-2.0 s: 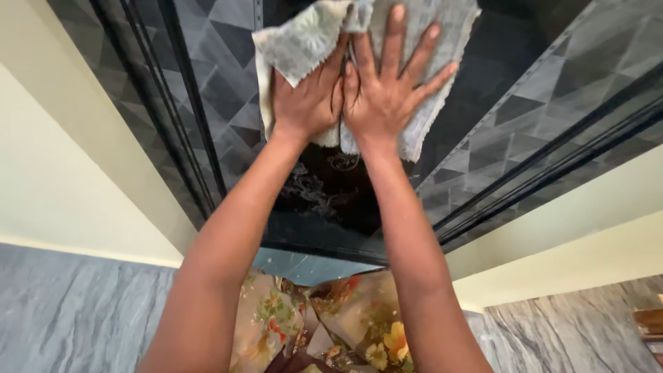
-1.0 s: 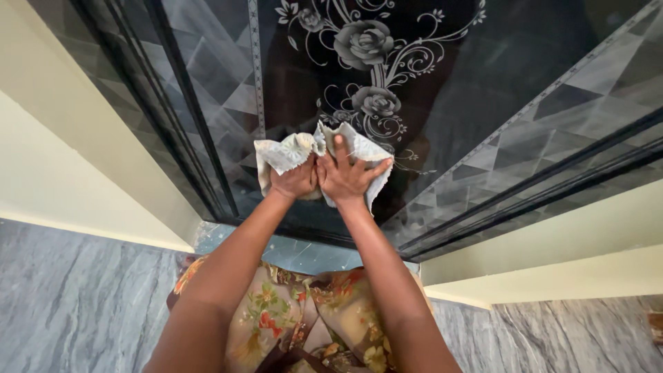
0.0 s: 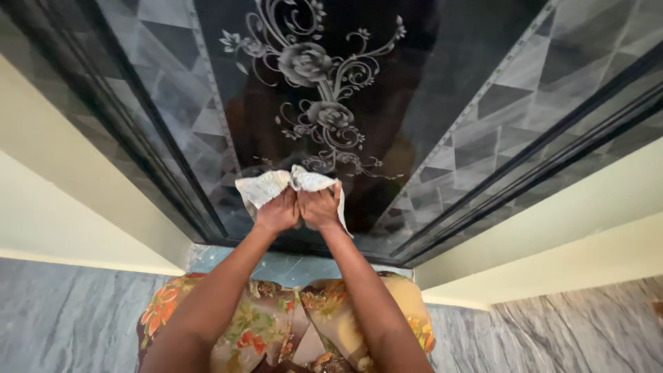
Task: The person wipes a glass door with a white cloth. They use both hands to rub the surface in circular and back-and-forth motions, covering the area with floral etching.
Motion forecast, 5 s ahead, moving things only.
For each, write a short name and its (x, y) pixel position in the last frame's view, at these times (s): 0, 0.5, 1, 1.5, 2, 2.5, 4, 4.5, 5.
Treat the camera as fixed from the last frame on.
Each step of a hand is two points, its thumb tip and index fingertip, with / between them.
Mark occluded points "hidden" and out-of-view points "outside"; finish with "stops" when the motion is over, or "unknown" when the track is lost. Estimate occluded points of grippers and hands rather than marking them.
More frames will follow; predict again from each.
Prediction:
white cleaning cloth: (295, 194) (344, 179) (419, 194) (414, 195) (355, 160) (286, 144) (265, 203) (305, 174) (331, 165)
left hand: (298, 199)/(292, 184) (348, 182)/(348, 165) (411, 201)/(432, 186) (403, 201)/(423, 186) (357, 174)/(352, 122) (280, 166)/(245, 109) (275, 203)/(226, 191) (313, 195)/(274, 153) (337, 182)/(328, 132)
right hand: (300, 196)/(303, 187) (355, 176)/(368, 157) (431, 192)/(460, 184) (430, 187)/(459, 186) (372, 167)/(410, 144) (287, 161)/(316, 128) (269, 210)/(266, 184) (317, 187)/(343, 165) (345, 171)/(370, 149)

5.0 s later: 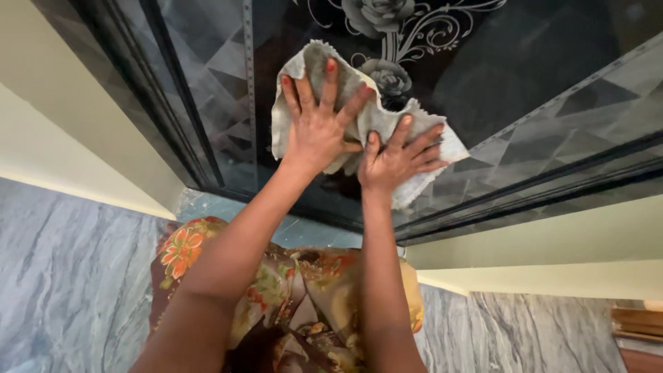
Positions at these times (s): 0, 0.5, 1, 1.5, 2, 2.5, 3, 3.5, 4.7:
white cleaning cloth: (363, 124) (344, 166) (320, 171) (292, 154) (255, 127) (253, 149) (298, 139) (399, 167) (447, 205)
left hand: (362, 145)/(371, 86) (333, 167)/(329, 159) (314, 186)/(305, 171) (291, 177)/(278, 146) (258, 154)/(240, 125) (265, 173)/(238, 145) (315, 152)/(271, 121) (383, 191)/(394, 153) (404, 221)/(429, 200)
right hand: (375, 135)/(410, 115) (344, 161)/(352, 140) (316, 176)/(313, 157) (290, 162)/(279, 141) (251, 138)/(234, 113) (248, 157)/(228, 135) (305, 131)/(303, 108) (408, 157)/(428, 141) (449, 189)/(489, 205)

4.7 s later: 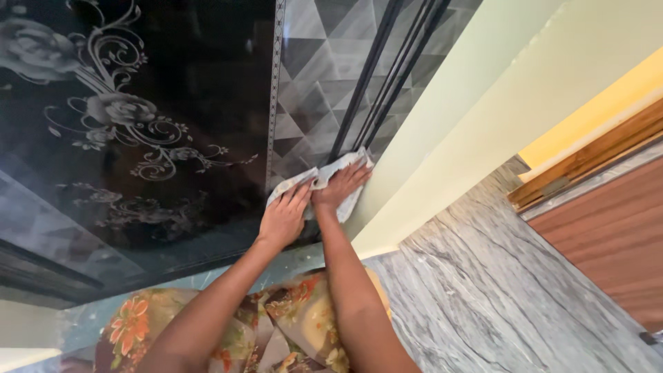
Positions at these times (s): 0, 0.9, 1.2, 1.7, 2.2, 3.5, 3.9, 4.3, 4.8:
white cleaning cloth: (323, 184) (314, 188) (321, 185) (344, 149) (281, 155) (53, 173) (83, 210) (55, 201) (24, 213)
left hand: (299, 219)/(308, 189) (325, 204)/(341, 190) (330, 204)/(339, 184) (353, 156)/(371, 128) (264, 163)/(274, 128) (108, 210)/outside (120, 213)/(74, 233) (101, 207)/(29, 227) (82, 210)/(17, 254)
right hand: (318, 170)/(348, 165) (313, 179)/(337, 177) (316, 175)/(335, 170) (346, 144)/(376, 142) (269, 146)/(296, 122) outside (38, 244)/(3, 220) (25, 216)/outside outside

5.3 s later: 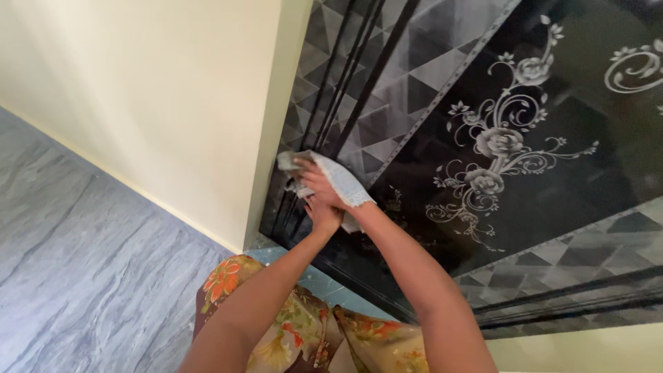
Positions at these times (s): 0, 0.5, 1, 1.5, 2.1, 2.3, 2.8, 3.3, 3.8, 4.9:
white cleaning cloth: (326, 186) (381, 193) (365, 237) (397, 225) (513, 285) (462, 254) (380, 215) (538, 260) (424, 225) (457, 290)
left hand: (346, 201)/(318, 182) (361, 213)/(336, 166) (350, 241)/(352, 217) (384, 245)/(391, 213) (418, 239)/(414, 201) (409, 220)/(400, 180) (395, 213)/(387, 174) (400, 213)/(392, 178) (395, 217)/(390, 180) (404, 225)/(403, 193)
right hand: (315, 185)/(306, 175) (378, 183)/(386, 160) (358, 241)/(358, 230) (388, 227)/(399, 214) (534, 270)/(572, 273) (475, 231)/(496, 223) (362, 211)/(365, 192) (568, 250)/(613, 256) (381, 210)/(398, 188) (502, 288)/(520, 305)

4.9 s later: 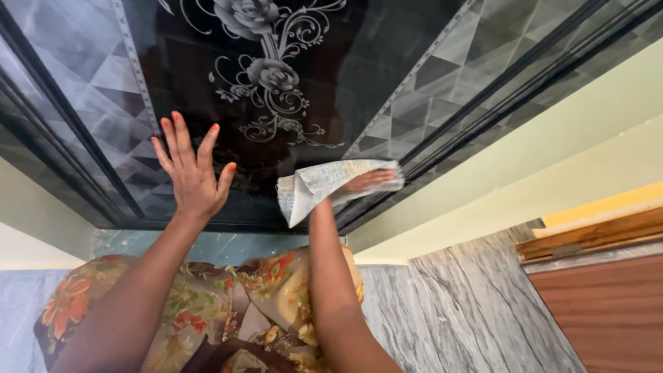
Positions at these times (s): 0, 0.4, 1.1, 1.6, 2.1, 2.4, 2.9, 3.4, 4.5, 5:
white cleaning cloth: (334, 186) (321, 196) (258, 185) (306, 157) (373, 176) (395, 172) (436, 111) outside (72, 136) (183, 102)
left hand: (234, 162)/(213, 126) (250, 182)/(228, 146) (251, 186)/(213, 165) (348, 166)/(348, 124) (369, 204)/(392, 201) (407, 189)/(425, 186) (456, 123)/(502, 101) (316, 12)/outside (69, 87)/(0, 67) (239, 96)/(208, 35)
right hand: (367, 165)/(386, 171) (353, 169)/(374, 175) (256, 173)/(245, 153) (340, 151)/(359, 138) (383, 178)/(394, 197) (402, 188)/(401, 203) (372, 142)/(407, 131) (235, 128)/(251, 86) (133, 192)/(124, 145) (221, 140)/(270, 99)

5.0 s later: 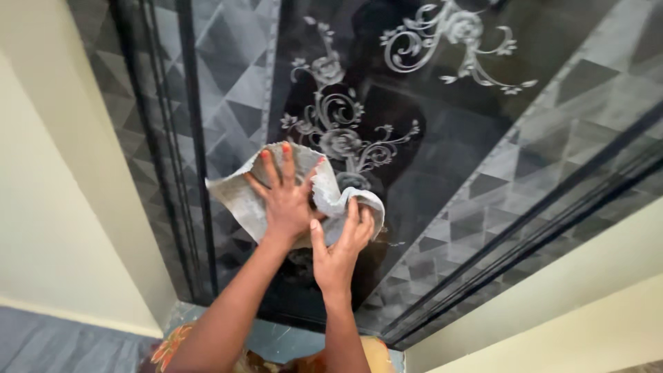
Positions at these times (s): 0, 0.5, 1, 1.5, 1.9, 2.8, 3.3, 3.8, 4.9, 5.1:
white cleaning cloth: (295, 195) (371, 130) (525, 206) (491, 241) (420, 188) (237, 185) (254, 227) (347, 195) (313, 275) (346, 243)
left hand: (328, 196)/(320, 157) (433, 114)/(432, 72) (570, 230)/(624, 190) (518, 257)/(569, 255) (445, 220)/(488, 185) (229, 169)/(198, 141) (242, 221)/(206, 215) (298, 227)/(278, 194) (253, 219)/(235, 192) (289, 232)/(274, 206)
right hand: (314, 223)/(353, 200) (406, 241)/(439, 224) (499, 270)/(537, 275) (500, 262)/(528, 260) (418, 229)/(445, 211) (254, 237)/(268, 213) (259, 247)/(277, 228) (335, 181)/(383, 169) (298, 277)/(284, 268) (333, 241)/(331, 228)

